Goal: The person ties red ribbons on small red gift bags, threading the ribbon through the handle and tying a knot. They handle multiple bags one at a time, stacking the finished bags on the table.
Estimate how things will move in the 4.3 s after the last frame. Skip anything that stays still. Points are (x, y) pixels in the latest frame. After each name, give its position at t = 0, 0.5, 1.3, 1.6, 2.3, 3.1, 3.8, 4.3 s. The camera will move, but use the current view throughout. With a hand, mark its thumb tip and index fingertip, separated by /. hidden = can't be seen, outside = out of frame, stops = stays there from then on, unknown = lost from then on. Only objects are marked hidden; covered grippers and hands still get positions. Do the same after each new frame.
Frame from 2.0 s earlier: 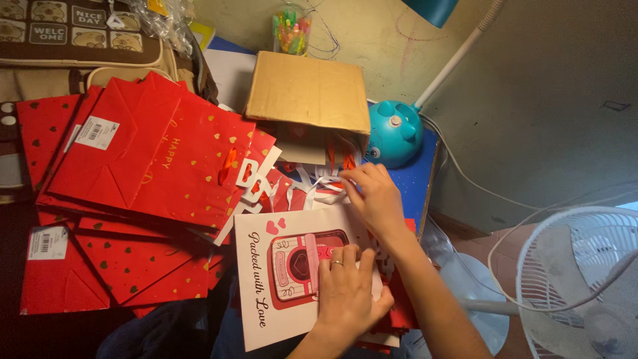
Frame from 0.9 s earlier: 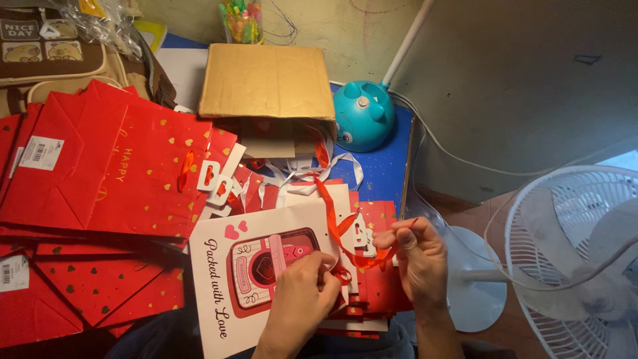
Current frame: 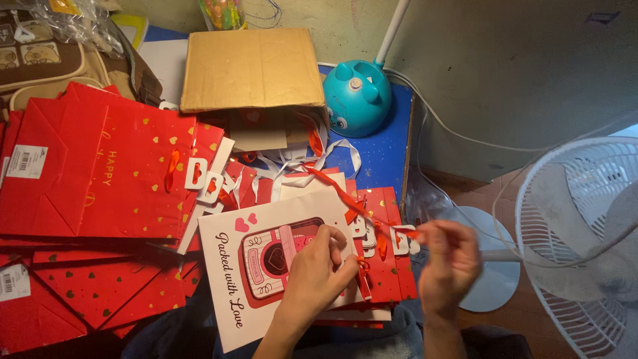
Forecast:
red satin ribbon: (361, 210) (351, 215) (352, 215) (353, 215) (352, 214) (337, 266) (333, 265) (327, 236)
left hand: (352, 259)/(339, 248) (334, 276)/(329, 245) (335, 270)/(335, 252) (320, 255)/(317, 244) (339, 265)/(336, 248) (326, 261)/(327, 256) (324, 261)/(323, 254) (315, 262)/(300, 230)
right hand: (441, 227)/(444, 224) (349, 262)/(352, 254) (345, 270)/(344, 263) (349, 268)/(347, 258) (353, 268)/(346, 255) (354, 274)/(346, 264) (360, 255)/(356, 247) (359, 268)/(353, 253)

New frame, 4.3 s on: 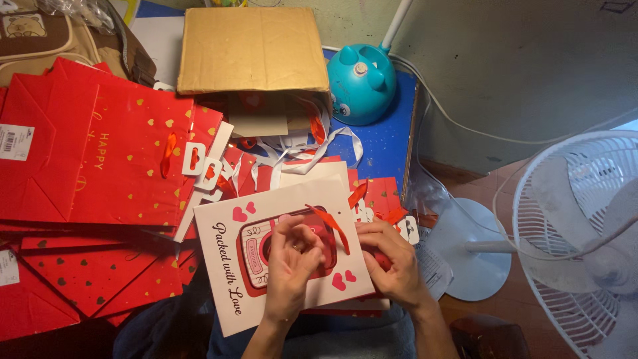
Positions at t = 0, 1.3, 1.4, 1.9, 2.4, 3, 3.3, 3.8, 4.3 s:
white 'Packed with Love' gift bag: (279, 253) (270, 259) (269, 259) (268, 260) (267, 259) (282, 245) (285, 244) (284, 250) (289, 245)
red satin ribbon: (331, 223) (308, 221) (301, 228) (294, 220) (300, 251) (357, 213) (329, 238) (324, 246) (309, 245)
left hand: (319, 249)/(305, 217) (332, 259)/(324, 230) (322, 246)/(314, 224) (330, 252)/(320, 217) (317, 248)/(299, 212) (339, 236)/(342, 225) (332, 230)/(324, 209) (341, 252)/(336, 222) (259, 229)/(234, 207)
right hand: (362, 255)/(357, 241) (353, 264)/(352, 253) (355, 265)/(352, 252) (351, 260)/(349, 250) (351, 257)/(351, 245) (362, 247)/(365, 241) (362, 248)/(361, 232) (357, 247)/(359, 239) (360, 243)/(364, 238)

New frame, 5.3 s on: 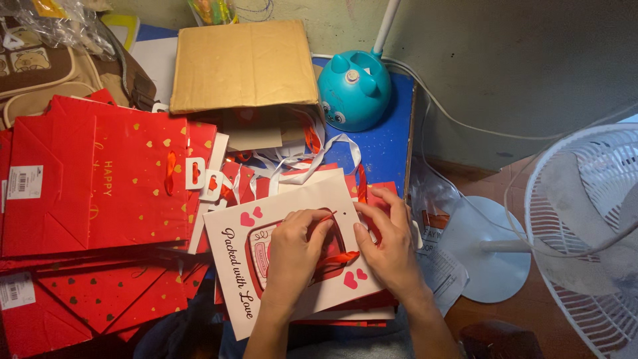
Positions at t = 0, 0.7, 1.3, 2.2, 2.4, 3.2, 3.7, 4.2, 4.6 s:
left hand: (331, 220)/(328, 210) (337, 225)/(333, 219) (334, 226)/(331, 223) (327, 226)/(328, 221) (333, 224)/(329, 223) (321, 227)/(323, 216) (318, 229)/(321, 215) (313, 224)/(314, 211) (309, 227)/(313, 212)
right hand: (357, 228)/(360, 205) (356, 235)/(355, 208) (357, 228)/(348, 211) (349, 226)/(345, 213) (347, 227)/(343, 214) (363, 213)/(365, 201) (363, 210)/(365, 207) (362, 219)/(362, 212) (366, 223)/(367, 202)

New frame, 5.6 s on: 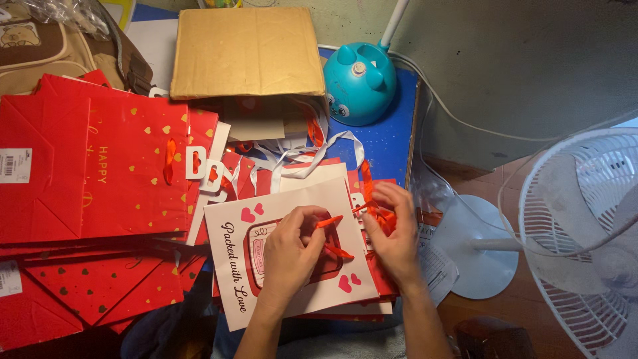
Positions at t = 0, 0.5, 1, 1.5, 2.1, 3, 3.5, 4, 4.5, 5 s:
white 'Packed with Love' gift bag: (288, 252) (288, 253) (288, 259) (279, 268) (277, 267) (287, 278) (247, 295) (239, 285) (298, 221) (87, 132)
red satin ribbon: (337, 251) (368, 210) (390, 205) (367, 214) (347, 215) (356, 261) (315, 252) (313, 275) (383, 203) (160, 127)
left hand: (321, 227)/(322, 212) (349, 236)/(325, 213) (351, 245)/(338, 252) (342, 250)/(331, 258) (339, 250)/(327, 257) (353, 312)/(339, 313) (310, 283)/(301, 290) (313, 270)/(305, 281) (346, 308)/(338, 311) (221, 270)/(222, 268)
right hand: (365, 216)/(373, 195) (386, 205)/(384, 205) (435, 201)/(428, 191) (368, 221)/(381, 192) (367, 221)/(362, 212) (370, 278)/(371, 275) (340, 253)/(335, 246) (368, 299)/(375, 226) (417, 220)/(426, 166) (197, 171)/(204, 122)

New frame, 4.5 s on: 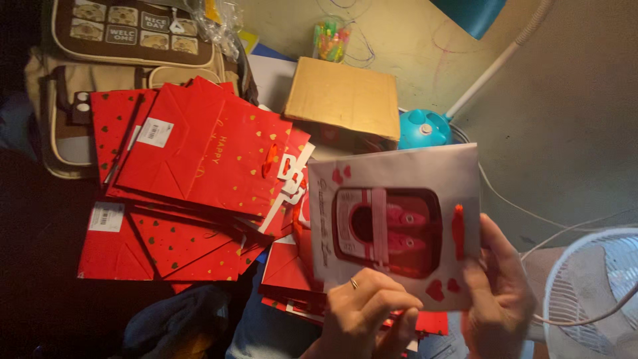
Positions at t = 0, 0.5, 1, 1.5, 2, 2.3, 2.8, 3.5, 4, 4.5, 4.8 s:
white 'Packed with Love' gift bag: (394, 229) (231, 133) (223, 143) stops
red satin ribbon: (459, 231) (288, 143) (283, 158) stops
red satin ribbon: hidden hidden (303, 198) (303, 198) (310, 171) (348, 198) (363, 220) (447, 242) (497, 287) (461, 252) (464, 254)
left hand: (415, 303)/(408, 304) (317, 255)/(317, 253) (290, 224)/(286, 203) (275, 219)/(268, 197) (313, 247)/(314, 231) (346, 251)/(344, 237) (350, 254)/(356, 250) (370, 296)/(371, 287) (390, 288)/(378, 272) (377, 282)/(372, 254) (370, 283)/(368, 257)
right hand: (465, 261)/(478, 220) (296, 181)/(307, 147) (302, 232)/(308, 220) (320, 205)/(321, 187) (326, 202)/(318, 188) (367, 263)/(355, 242) (368, 284)/(357, 279) (498, 249)/(487, 245) (580, 278)/(563, 269) (401, 273)/(408, 268) (381, 281)/(386, 276)

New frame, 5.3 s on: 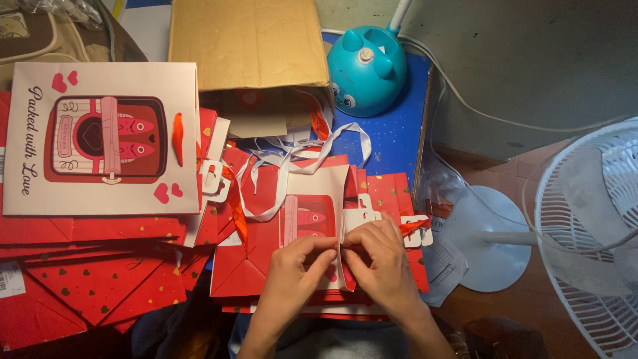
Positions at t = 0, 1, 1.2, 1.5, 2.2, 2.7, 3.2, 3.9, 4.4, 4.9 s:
red satin ribbon: (411, 227) (330, 245) (328, 243) (328, 241) (311, 231) (306, 234) (296, 237) (298, 258) (288, 259) (330, 257)
left hand: (330, 250)/(335, 240) (333, 245)/(334, 243) (326, 239)/(328, 241) (323, 236)/(326, 238) (332, 243)/(325, 248) (317, 236)/(320, 232) (306, 236)/(312, 236) (266, 263)/(267, 259) (187, 232)/(206, 218) (333, 214)/(333, 211)
right hand: (346, 251)/(349, 246) (358, 251)/(364, 245) (357, 256)/(363, 247) (357, 249)/(367, 245) (355, 256)/(371, 251) (353, 256)/(364, 252) (354, 256)/(370, 254) (362, 236)/(366, 228) (362, 238)/(365, 230) (360, 241)/(365, 234)

